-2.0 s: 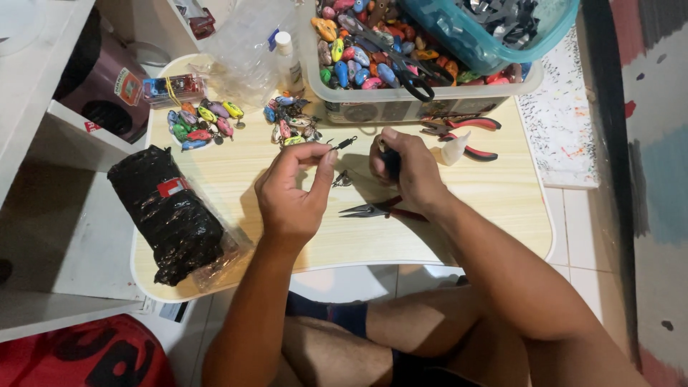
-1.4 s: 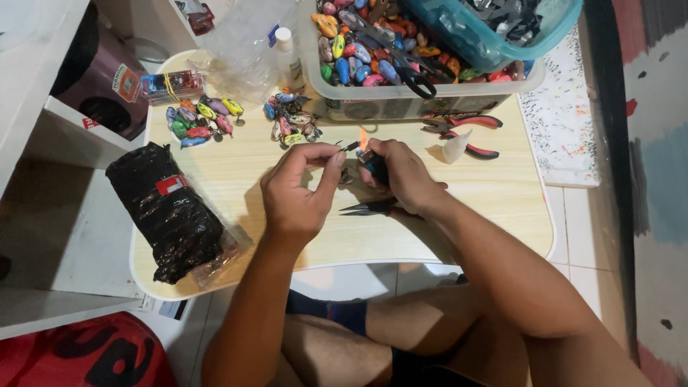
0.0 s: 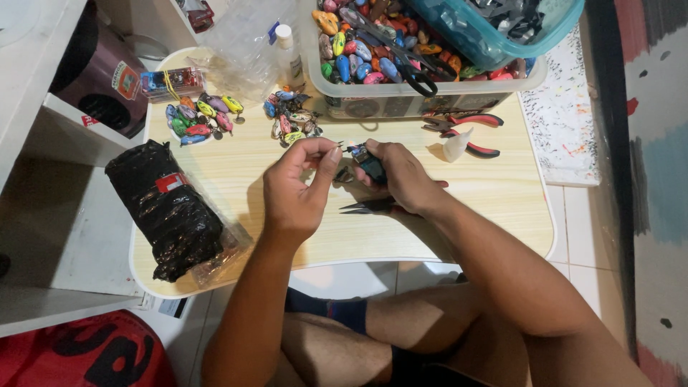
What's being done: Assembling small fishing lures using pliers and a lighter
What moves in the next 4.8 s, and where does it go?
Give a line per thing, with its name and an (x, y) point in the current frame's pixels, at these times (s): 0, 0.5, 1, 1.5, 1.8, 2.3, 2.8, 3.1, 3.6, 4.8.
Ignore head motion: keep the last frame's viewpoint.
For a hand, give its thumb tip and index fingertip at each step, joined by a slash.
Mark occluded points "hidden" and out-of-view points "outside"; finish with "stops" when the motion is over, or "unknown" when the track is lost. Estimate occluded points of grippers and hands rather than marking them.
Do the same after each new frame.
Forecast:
fishing hook with black sleeve: (347, 149) (347, 149) (343, 141) (343, 154) (343, 155) (346, 153) (334, 137) (327, 133) (329, 134) (347, 155)
left hand: (337, 151)/(339, 151) (336, 152)/(339, 152) (328, 150)/(329, 146) (334, 154)/(337, 156) (339, 158)/(343, 157) (335, 156)/(338, 156) (316, 145)/(320, 142) (310, 141)/(312, 137) (312, 145)/(314, 140) (339, 159)/(341, 156)
right hand: (369, 140)/(360, 173) (367, 145)/(358, 178) (378, 136)/(362, 173) (361, 144)/(359, 181) (365, 150)/(357, 183) (370, 143)/(357, 174) (387, 120)/(362, 158) (387, 129)/(354, 138) (382, 138)/(356, 127) (369, 147)/(365, 179)

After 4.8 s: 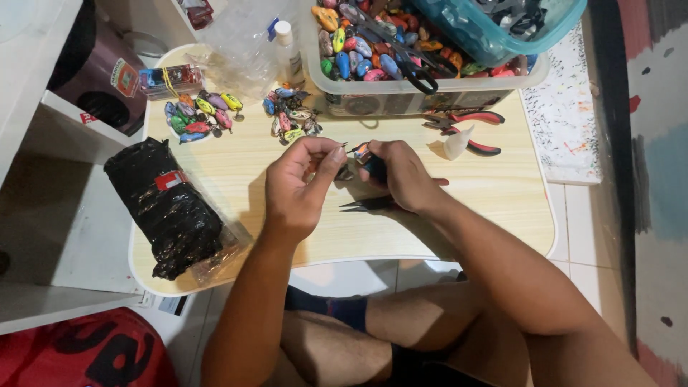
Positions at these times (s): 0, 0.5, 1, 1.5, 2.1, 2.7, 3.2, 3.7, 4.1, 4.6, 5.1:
blue lighter: (372, 164) (368, 166) (370, 166) (380, 134) (398, 148) stops
fishing hook with black sleeve: (349, 151) (350, 151) (351, 151) (342, 141) (326, 147) (344, 180) (353, 189) (341, 186) (347, 188) (352, 193) (355, 190)
red-handled needle-nose pliers: (381, 203) (381, 203) (381, 203) (381, 203) (382, 210) (429, 189) (427, 176) (408, 211) (391, 214) (386, 212) (385, 205)
left hand: (341, 155)/(344, 152) (345, 155)/(347, 153) (344, 152)/(346, 151) (327, 147)/(330, 144) (309, 149)/(310, 146) (336, 190)/(335, 186) (342, 205)/(346, 201) (335, 201)/(337, 197) (340, 204)/(344, 201) (345, 209)/(349, 205) (351, 209)/(349, 207)
right hand: (372, 143)/(367, 175) (369, 146)/(361, 179) (371, 143)/(360, 173) (388, 128)/(384, 156) (406, 216)/(401, 180) (431, 213)/(425, 188) (427, 218)/(418, 199) (418, 235)/(398, 208) (407, 237)/(388, 205) (403, 236)/(384, 204) (396, 224)/(385, 203)

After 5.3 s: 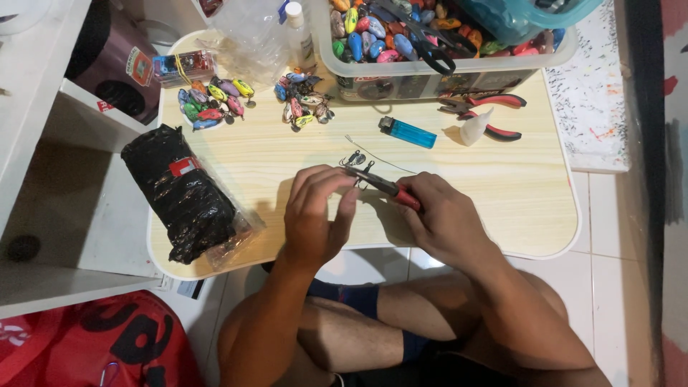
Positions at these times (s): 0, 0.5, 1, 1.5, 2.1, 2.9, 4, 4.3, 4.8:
fishing hook with black sleeve: (363, 175) (359, 176) (361, 176) (357, 175) (357, 178) (354, 177) (358, 179) (349, 177) (346, 176)
left hand: (354, 189)/(353, 179) (352, 186)/(350, 181) (352, 188)/(349, 182) (350, 187)/(350, 181) (349, 187)/(348, 185) (348, 186)/(346, 186) (351, 189)/(348, 187) (344, 184)/(340, 182) (343, 181)/(339, 179)
right hand: (403, 206)/(399, 188) (405, 210)/(397, 186) (403, 205)/(396, 184) (405, 196)/(398, 180) (404, 198)/(384, 163) (399, 192)/(383, 157) (398, 196)/(384, 169) (397, 191)/(381, 158) (393, 196)/(379, 162)

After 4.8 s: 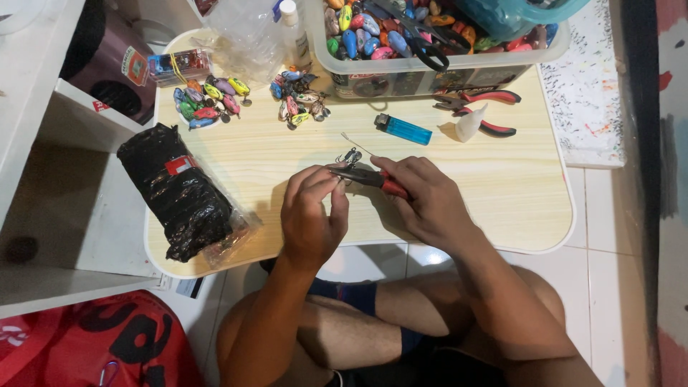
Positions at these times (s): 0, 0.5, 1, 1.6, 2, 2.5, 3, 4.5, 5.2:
fishing hook with black sleeve: (343, 174) (326, 159) (322, 152) (332, 153) (340, 154) (343, 152) (340, 158) (387, 191) (400, 186)
red-handled needle-nose pliers: (381, 181) (395, 169) (385, 181) (390, 179) stops
red and black handled pliers: (471, 106) (471, 106) (471, 106) (471, 106) (471, 106) (484, 114) (546, 96) (332, 182) (319, 181)
left hand: (339, 179)/(336, 178) (321, 167)/(319, 169) (317, 161)/(317, 165) (323, 164)/(322, 170) (331, 166)/(330, 171) (334, 165)/(333, 170) (328, 169)/(328, 169) (390, 204)/(384, 198) (299, 169)/(324, 137)
right hand: (390, 193)/(375, 160) (403, 186)/(395, 158) (389, 190)/(392, 169) (389, 194)/(392, 167) (499, 153)/(512, 125) (484, 150)/(490, 138) (532, 144)/(543, 134) (396, 194)/(395, 190) (413, 191)/(415, 197)

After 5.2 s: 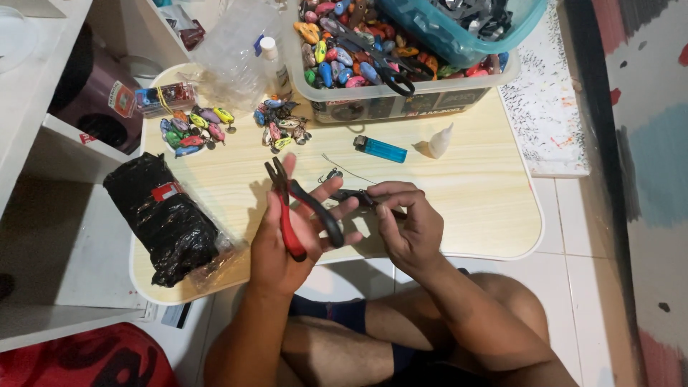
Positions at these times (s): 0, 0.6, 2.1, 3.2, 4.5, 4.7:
fishing hook with black sleeve: (369, 201) (366, 199) (347, 201) (330, 210) (334, 204) (334, 199)
red-handled needle-nose pliers: (356, 196) (356, 196) (356, 196) (397, 193) (347, 244) (347, 240)
red and black handled pliers: (292, 200) (331, 207) (312, 212) (294, 215) (298, 208) (298, 204)
left hand: (270, 189)/(294, 158) (346, 216)/(347, 195) (328, 211)/(335, 201) (312, 214)/(292, 227) (315, 205)/(295, 222) (316, 201)/(299, 214)
right hand: (380, 206)/(383, 211) (377, 209)/(381, 213) (352, 208)/(358, 208) (416, 200)/(403, 204) (356, 258)/(346, 208) (357, 252)/(346, 202)

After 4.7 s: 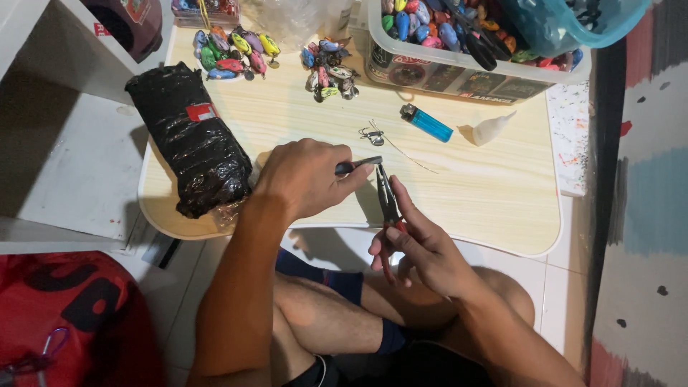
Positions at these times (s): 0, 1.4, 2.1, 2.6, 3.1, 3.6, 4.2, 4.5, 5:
fishing hook with black sleeve: (382, 171) (351, 96) (351, 99) (349, 96) (349, 100) (352, 104) (348, 99) (346, 99) (340, 111)
red-handled needle-nose pliers: (391, 215) (375, 133) (378, 140) (377, 149) (382, 143) (383, 143) (398, 147) (412, 117) (419, 119)
red and black handled pliers: (345, 168) (320, 112) (321, 113) (315, 110) (317, 112) (319, 116) (316, 112) stops
left hand: (365, 169)/(336, 179) (343, 99)/(325, 114) (340, 101)/(326, 118) (336, 97)/(318, 111) (338, 100)/(319, 111) (342, 103)/(321, 117) (334, 100)/(310, 118) (334, 99)/(309, 118) (330, 101)/(302, 120)
right hand: (395, 230)/(392, 176) (384, 147)/(368, 100) (381, 147)/(369, 100) (380, 173)/(367, 112) (391, 162)/(371, 111) (379, 170)/(365, 107) (406, 168)/(378, 116) (418, 129)/(391, 106) (400, 135)/(400, 113)

